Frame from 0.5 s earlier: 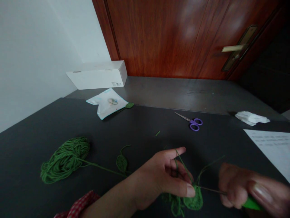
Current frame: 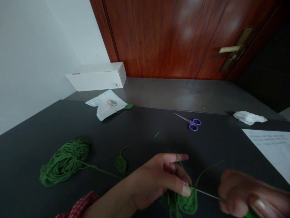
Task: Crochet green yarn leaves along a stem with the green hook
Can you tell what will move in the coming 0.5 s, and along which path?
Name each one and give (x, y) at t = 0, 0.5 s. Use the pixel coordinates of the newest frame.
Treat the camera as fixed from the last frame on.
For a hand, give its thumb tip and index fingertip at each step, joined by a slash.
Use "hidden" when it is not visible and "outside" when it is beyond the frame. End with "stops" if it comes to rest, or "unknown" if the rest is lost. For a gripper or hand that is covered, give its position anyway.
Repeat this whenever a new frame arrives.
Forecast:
green crochet leaf with wire ends and working yarn: (188, 201) (189, 186)
left hand: (195, 204)/(191, 159) (197, 185)/(183, 146)

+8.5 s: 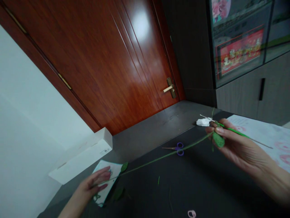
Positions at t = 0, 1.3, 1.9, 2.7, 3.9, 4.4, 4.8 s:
green-handled crochet hook: (233, 131) (214, 167) (215, 170) (217, 178) (224, 177) (226, 158) (220, 161)
green crochet leaf with wire ends and working yarn: (218, 139) (200, 188) (196, 188) (198, 188) (189, 191) (187, 190) (184, 192)
left hand: (104, 181)/(108, 170) (166, 183)/(171, 169) (164, 174)/(160, 144) (194, 182)/(187, 162) (194, 189)/(185, 164) (193, 191)/(184, 164) (189, 186)/(184, 167)
right hand: (213, 133)/(220, 128) (195, 176)/(206, 172) (192, 178)/(202, 174) (194, 177)/(199, 178) (203, 172)/(195, 171) (206, 152)/(198, 146) (201, 155)/(191, 149)

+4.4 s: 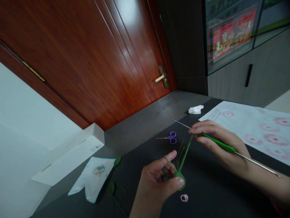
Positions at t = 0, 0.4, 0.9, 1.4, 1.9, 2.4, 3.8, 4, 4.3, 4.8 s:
green-handled crochet hook: (218, 144) (212, 147) (215, 151) (214, 148) (207, 141) (202, 156) hidden hidden hidden hidden
green crochet leaf with wire ends and working yarn: (180, 180) (177, 183) (173, 182) (174, 184) (176, 189) (177, 183) hidden hidden hidden hidden
left hand: (186, 181)/(176, 154) (182, 176)/(176, 158) (179, 171)/(175, 158) (181, 175)/(179, 161) (183, 180)/(180, 168) (180, 177)/(163, 145) (166, 170)/(150, 149) (154, 166)/(143, 147) (144, 165)/(132, 148) (88, 172)/(68, 160)
right hand: (198, 140)/(191, 135) (194, 143)/(184, 139) (193, 145)/(188, 145) (190, 141)/(189, 144) (184, 142)/(187, 147) (184, 149)/(174, 153) unknown

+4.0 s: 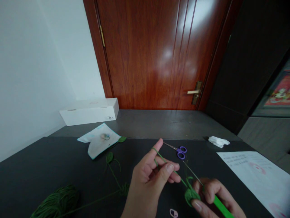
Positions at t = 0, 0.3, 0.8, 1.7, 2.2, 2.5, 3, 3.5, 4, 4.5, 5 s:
green-handled crochet hook: hidden hidden hidden (230, 206) (228, 209) (227, 207) (228, 209) (224, 200) outside outside (225, 210)
green crochet leaf with wire ends and working yarn: hidden hidden hidden (196, 195) (195, 201) (195, 199) (194, 201) (196, 202) (196, 200) (193, 197) (190, 198)
left hand: (173, 162)/(162, 140) (166, 155)/(155, 134) (125, 129)/(113, 112) (156, 176)/(168, 151) (186, 195)/(191, 166) (178, 183)/(181, 152) (181, 186)/(176, 149) (189, 186)/(176, 151) (190, 187)/(171, 152) (186, 185)/(169, 155) (185, 191)/(174, 160)

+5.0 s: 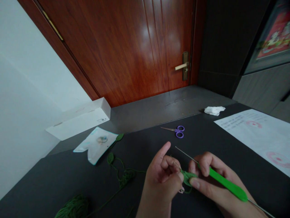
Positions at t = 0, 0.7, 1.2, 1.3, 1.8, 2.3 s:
green-handled crochet hook: (223, 181) (219, 175) (216, 171) (216, 173) (217, 171) (217, 170)
green crochet leaf with wire ends and working yarn: (189, 178) (193, 179) (196, 181) (196, 182) (198, 182) (197, 180)
left hand: (183, 173)/(169, 144) (188, 176)/(166, 141) (182, 179)/(169, 141) (180, 180)/(172, 143) (179, 173)/(166, 137) (189, 184)/(173, 142)
right hand: (192, 178)/(204, 178) (193, 175)/(201, 171) (194, 175)/(196, 166) (193, 176)/(196, 167) (199, 178)/(203, 170) (197, 175)/(200, 167)

